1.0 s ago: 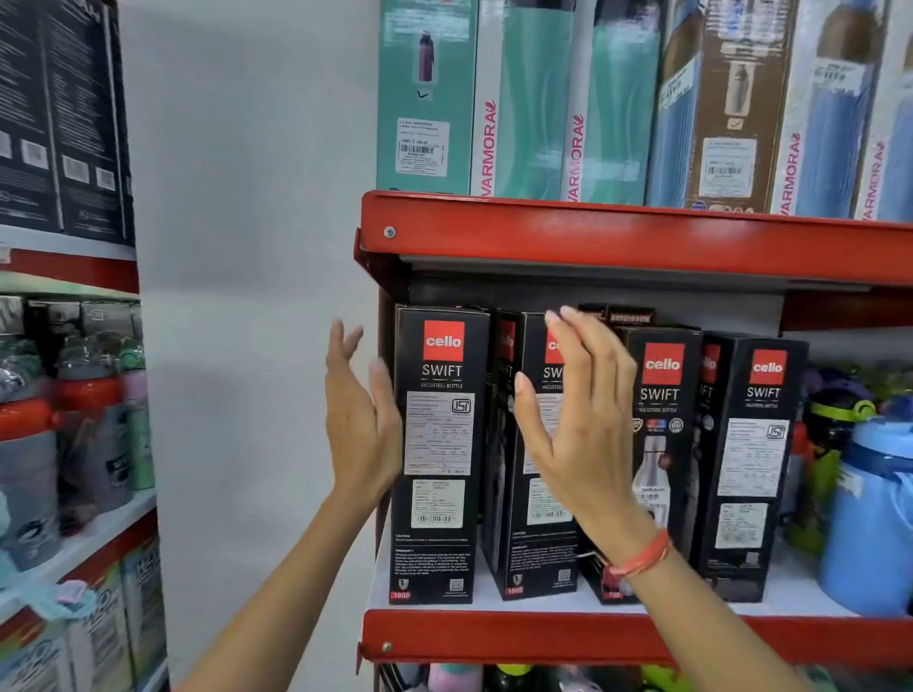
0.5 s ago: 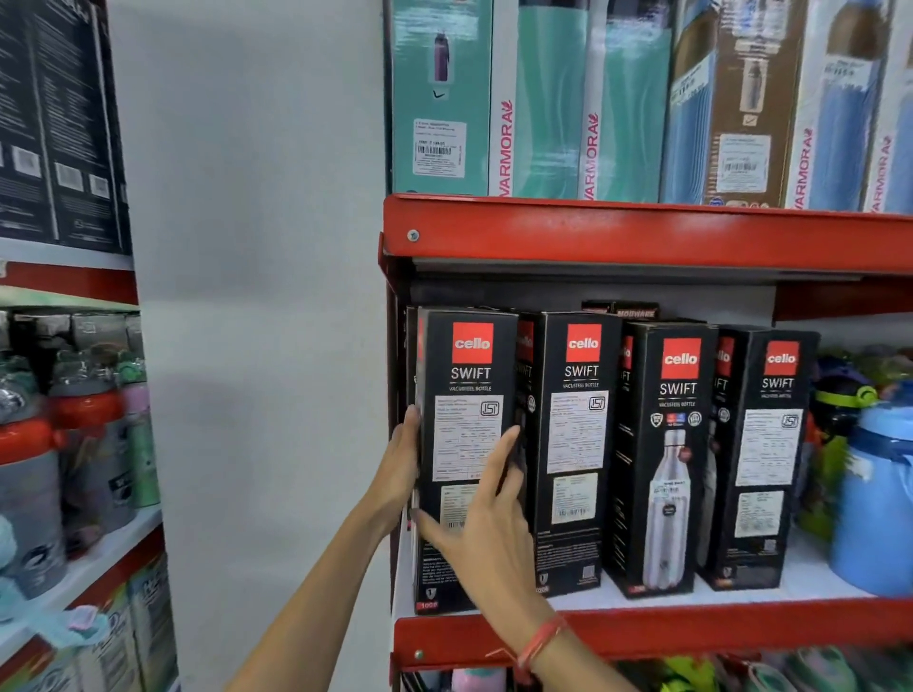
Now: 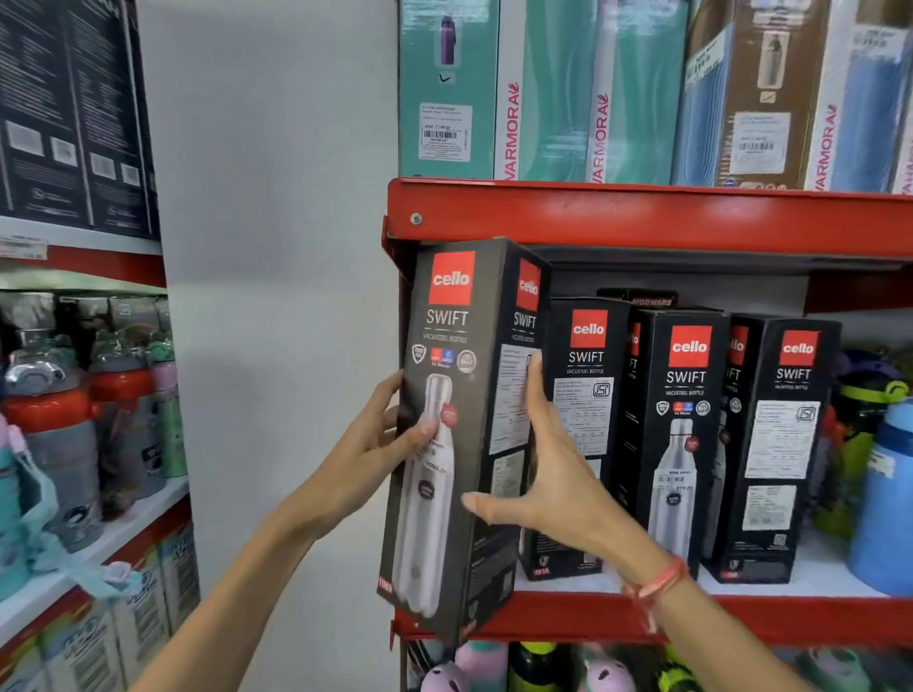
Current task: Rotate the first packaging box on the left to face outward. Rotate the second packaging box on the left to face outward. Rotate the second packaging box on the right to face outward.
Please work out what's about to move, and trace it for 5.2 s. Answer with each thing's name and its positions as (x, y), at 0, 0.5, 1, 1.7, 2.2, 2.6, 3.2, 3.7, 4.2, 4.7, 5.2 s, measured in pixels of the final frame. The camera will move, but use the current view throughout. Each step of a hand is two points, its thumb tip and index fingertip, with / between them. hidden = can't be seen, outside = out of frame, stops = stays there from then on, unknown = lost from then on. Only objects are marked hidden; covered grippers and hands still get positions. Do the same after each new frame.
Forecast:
tall black Cello Swift bottle box: (578, 435) (578, 435) (578, 435) (626, 432) (646, 456) (610, 428) (586, 442) stops
smaller black Cello Swift bottle box: (772, 449) (772, 449) (772, 449) (772, 449) (772, 449) (772, 449) (772, 449) (774, 449) (848, 441) (826, 439) (771, 448)
left hand: (436, 424)/(430, 370) (461, 461)/(412, 368) (469, 469)/(422, 394) (545, 460)/(532, 413) (627, 499)/(578, 425) (624, 466)/(549, 394) (593, 471)/(542, 410) (757, 495)/(743, 466) (841, 516)/(755, 421) (810, 497)/(747, 418) (739, 496)/(709, 429)
right hand: (461, 499)/(544, 350) (461, 447)/(502, 350) (492, 436)/(520, 385) (561, 480)/(670, 394) (652, 511)/(694, 381) (619, 461)/(639, 363) (624, 460)/(624, 405) (724, 471)/(814, 439) (854, 489)/(877, 407) (852, 458)/(831, 393) (784, 466)/(784, 409)

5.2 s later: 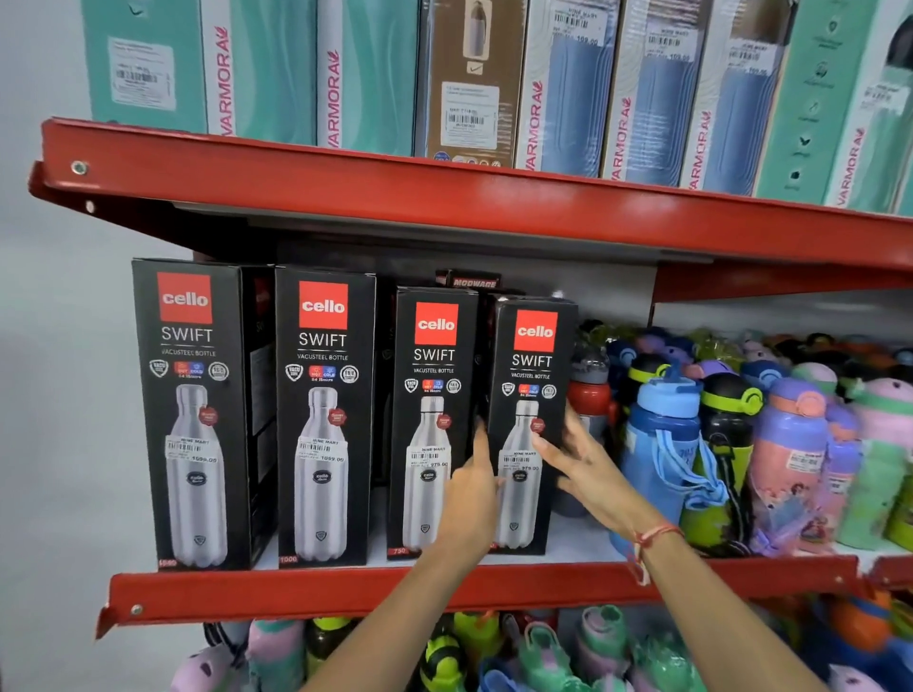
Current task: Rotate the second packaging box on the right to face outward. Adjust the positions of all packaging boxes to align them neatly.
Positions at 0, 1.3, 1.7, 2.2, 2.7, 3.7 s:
left hand: (494, 472)/(474, 407) (88, 508)/(114, 455) (147, 522)/(155, 472) (276, 518)/(259, 463) (255, 536)/(252, 485) (392, 529)/(379, 483)
right hand: (530, 442)/(546, 388) (161, 515)/(239, 446) (290, 506)/(306, 473) (313, 516)/(367, 451) (338, 533)/(372, 468) (441, 555)/(459, 477)

